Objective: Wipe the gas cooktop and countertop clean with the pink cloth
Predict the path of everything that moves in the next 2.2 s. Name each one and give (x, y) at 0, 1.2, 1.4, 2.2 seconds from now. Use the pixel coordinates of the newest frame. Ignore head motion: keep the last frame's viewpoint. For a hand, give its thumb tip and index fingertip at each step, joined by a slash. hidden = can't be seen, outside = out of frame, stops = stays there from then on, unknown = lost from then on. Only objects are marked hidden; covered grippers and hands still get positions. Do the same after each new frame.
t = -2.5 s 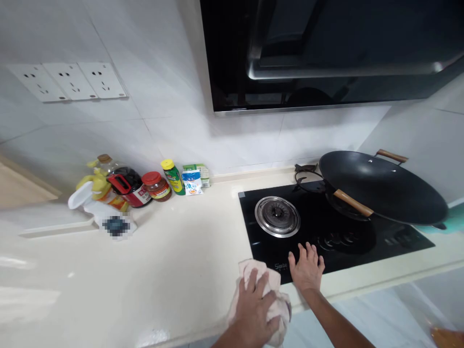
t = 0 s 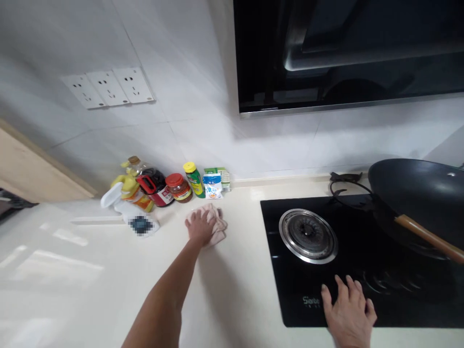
pink cloth: (210, 223) (241, 237) (255, 269) (218, 281)
left hand: (214, 218)/(208, 211) (247, 234)/(239, 224) (268, 270)/(263, 251) (222, 276)/(220, 259)

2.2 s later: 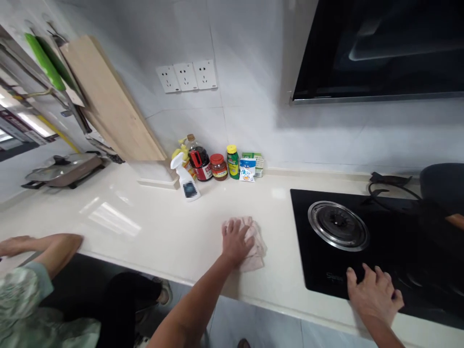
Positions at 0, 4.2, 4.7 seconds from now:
pink cloth: (246, 243) (203, 250) (236, 273)
left hand: (251, 239)/(249, 227) (214, 258)/(208, 245) (225, 295)/(225, 275)

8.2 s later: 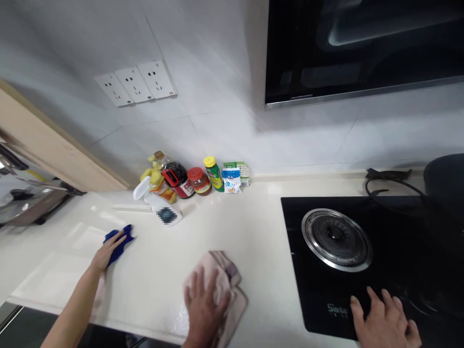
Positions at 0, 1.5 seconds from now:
pink cloth: (218, 293) (253, 302)
left hand: (222, 291)/(215, 273) (208, 286)/(212, 273)
right hand: (356, 301)/(367, 288) (229, 323)/(235, 294)

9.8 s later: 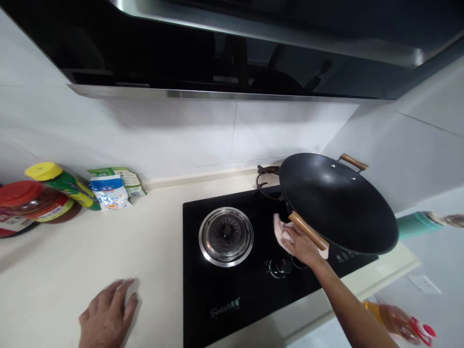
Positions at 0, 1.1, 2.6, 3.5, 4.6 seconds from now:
pink cloth: hidden (187, 238) (261, 220) (204, 255) (253, 284)

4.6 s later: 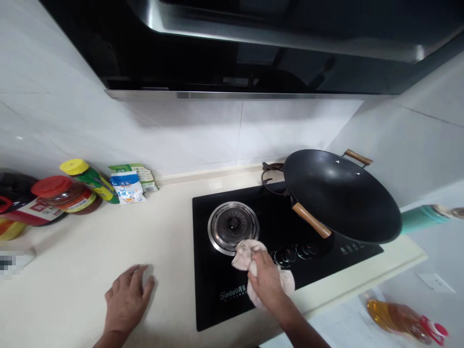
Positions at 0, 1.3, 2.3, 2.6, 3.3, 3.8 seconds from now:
pink cloth: (260, 272) (269, 211) (285, 225) (264, 235) (245, 282) (302, 280)
right hand: (252, 271)/(248, 258) (261, 213)/(262, 202) (285, 240)/(280, 225) (253, 252)/(256, 238) (236, 313)/(240, 292) (297, 281)/(294, 266)

